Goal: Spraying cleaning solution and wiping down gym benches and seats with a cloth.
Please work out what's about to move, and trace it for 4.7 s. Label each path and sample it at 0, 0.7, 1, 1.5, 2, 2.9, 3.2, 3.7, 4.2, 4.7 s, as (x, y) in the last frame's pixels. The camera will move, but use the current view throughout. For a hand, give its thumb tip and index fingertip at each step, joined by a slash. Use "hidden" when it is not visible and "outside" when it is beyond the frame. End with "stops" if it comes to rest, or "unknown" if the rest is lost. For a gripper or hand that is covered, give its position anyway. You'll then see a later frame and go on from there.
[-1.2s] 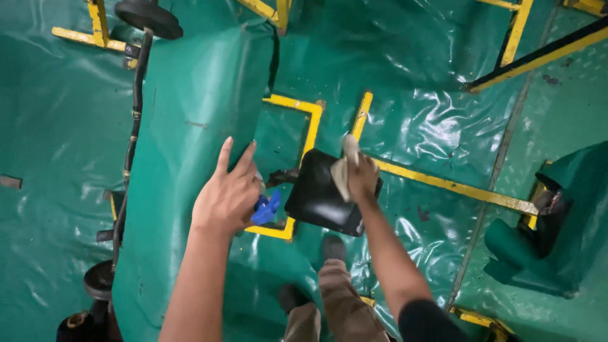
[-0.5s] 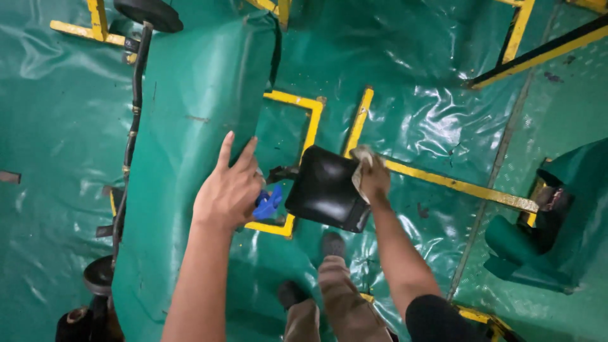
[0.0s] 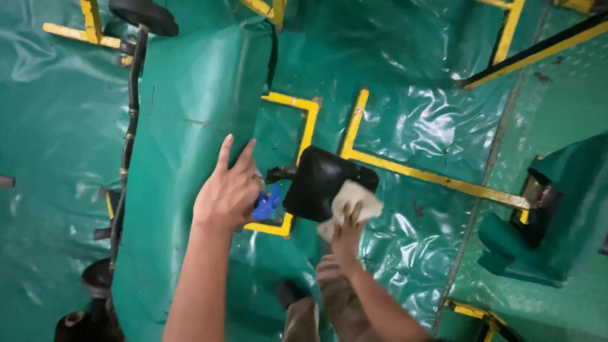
spray bottle with blue nozzle: (265, 199) (263, 199) (261, 198) (262, 199) (262, 199) (260, 204) (256, 208) (263, 207) (259, 207) (251, 209)
beige cleaning cloth: (352, 206) (313, 156) (319, 203) (321, 155) (367, 198) (375, 192) (337, 236) (325, 154) (317, 210) (353, 330)
left hand: (252, 204)/(252, 179) (249, 211)/(248, 180) (244, 209)/(247, 180) (249, 206)/(250, 180) (249, 197)/(254, 175) (238, 211)/(248, 180) (241, 199)/(239, 184) (244, 217)/(244, 187) (243, 222)/(243, 189) (262, 212)/(263, 170)
right hand: (337, 222)/(347, 204) (298, 166)/(299, 151) (324, 223)/(314, 206) (315, 154)/(314, 140) (359, 207)/(366, 191) (367, 200)/(376, 187) (327, 223)/(342, 230) (310, 165)/(325, 155) (305, 236)/(310, 215) (363, 324)/(364, 325)

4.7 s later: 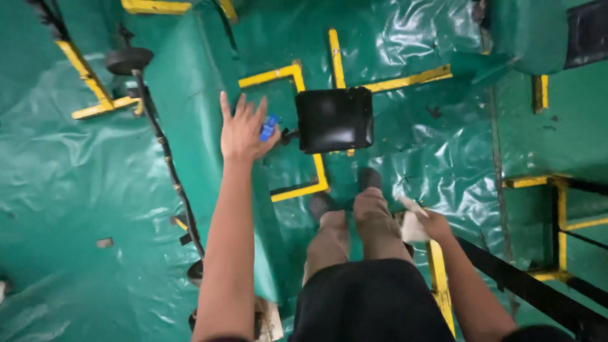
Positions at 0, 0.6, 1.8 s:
spray bottle with blue nozzle: (268, 130) (400, 206) (578, 36)
beige cleaning cloth: (411, 222) (468, 198) (540, 172)
left hand: (277, 129)/(262, 97) (410, 181)/(398, 167) outside
right hand: (417, 213)/(421, 215) (480, 189)/(480, 196) (552, 160)/(547, 170)

